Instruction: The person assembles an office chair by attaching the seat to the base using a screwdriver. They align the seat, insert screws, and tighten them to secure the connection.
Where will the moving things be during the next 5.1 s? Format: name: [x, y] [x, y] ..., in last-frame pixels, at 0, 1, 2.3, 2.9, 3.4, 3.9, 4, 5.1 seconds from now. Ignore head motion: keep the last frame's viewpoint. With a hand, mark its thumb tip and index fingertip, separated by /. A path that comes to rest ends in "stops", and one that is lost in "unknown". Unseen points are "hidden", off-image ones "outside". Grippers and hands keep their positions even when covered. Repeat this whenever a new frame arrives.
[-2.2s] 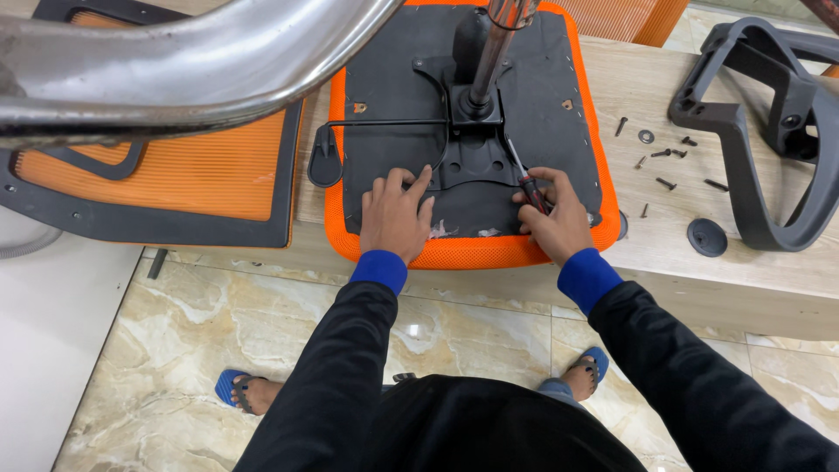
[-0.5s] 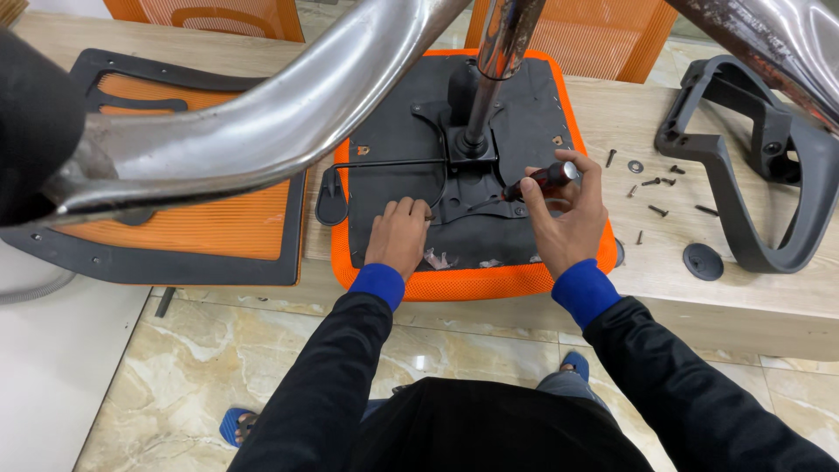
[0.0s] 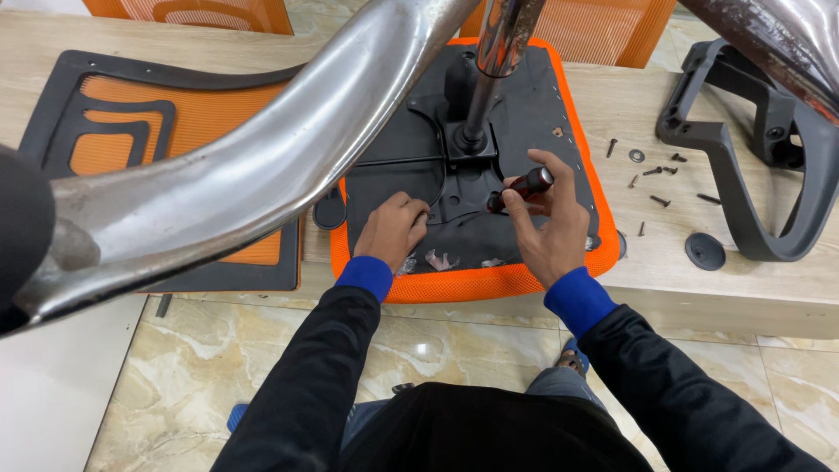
screwdriver with dark red handle: [511, 194] [512, 203] [489, 247] [502, 226] [483, 199] [478, 155] [472, 168] [479, 186]
left hand: [425, 220]/[426, 210] [429, 216]/[436, 206] [431, 217]/[430, 204] [427, 225]/[423, 204] [423, 250]/[433, 219] [423, 251]/[432, 218] [423, 251]/[432, 219] [431, 242]/[427, 217]
right hand: [508, 191]/[535, 156] [509, 205]/[540, 162] [503, 250]/[480, 198] [506, 223]/[472, 197] [460, 215]/[461, 202] [449, 181]/[455, 166] [444, 189]/[448, 172] [518, 169]/[537, 166]

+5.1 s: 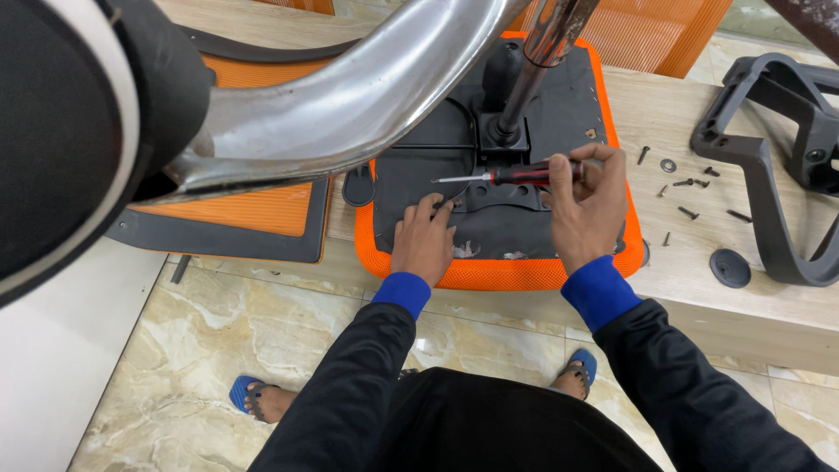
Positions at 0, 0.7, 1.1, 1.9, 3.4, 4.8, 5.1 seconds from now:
screwdriver with dark red handle: [509, 174] [499, 164] [498, 167] [477, 155] [478, 161] [477, 164] [478, 151]
left hand: [451, 231]/[449, 205] [453, 205]/[450, 188] [453, 204]/[451, 192] [453, 215]/[441, 182] [496, 257]/[443, 195] stops
right hand: [550, 160]/[569, 158] [517, 136]/[531, 126] [513, 144]/[526, 133] [473, 163]/[472, 122] [474, 165]/[478, 124] [466, 172]/[469, 127] [471, 156]/[470, 106]

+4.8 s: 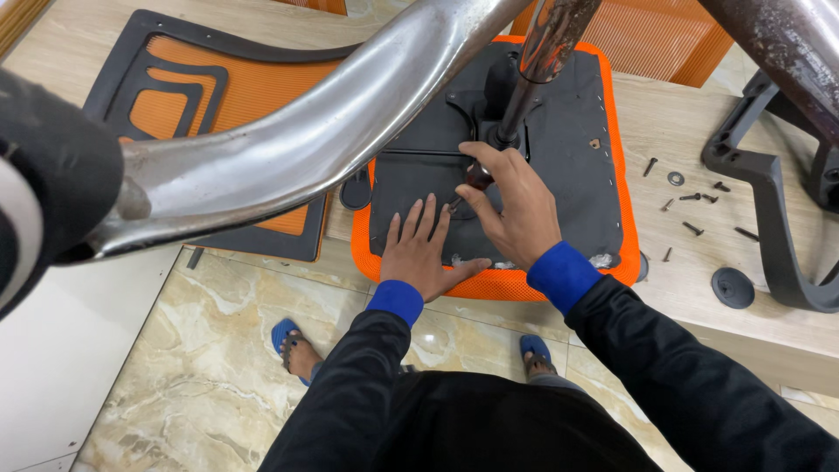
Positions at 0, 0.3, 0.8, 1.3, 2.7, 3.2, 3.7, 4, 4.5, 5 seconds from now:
screwdriver with dark red handle: [475, 178] [475, 166] [472, 181] [476, 165] [477, 159] [477, 157] [475, 158] [478, 149] [471, 165] [497, 165]
left hand: [488, 267]/[444, 204] [488, 266]/[442, 204] [488, 267]/[440, 211] [469, 278]/[446, 220] [464, 292]/[439, 228] [473, 289]/[438, 225] [475, 276]/[429, 216] stops
right hand: [463, 185]/[468, 141] [468, 170]/[468, 120] [476, 188]/[467, 132] [470, 180]/[480, 121] [476, 160]/[478, 113] [471, 171]/[472, 126] [468, 167]/[471, 121] [474, 156]/[481, 114] [460, 174]/[468, 131] [532, 38]/[473, 72]

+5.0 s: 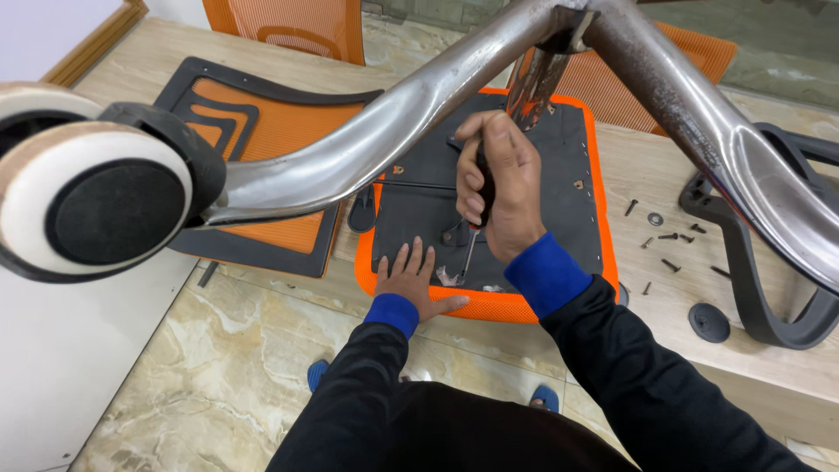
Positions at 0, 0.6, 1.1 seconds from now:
screwdriver with dark red handle: [481, 207] [481, 182] [471, 186]
right hand: [504, 120]/[465, 138] [474, 89]/[450, 122] [463, 86]/[444, 121]

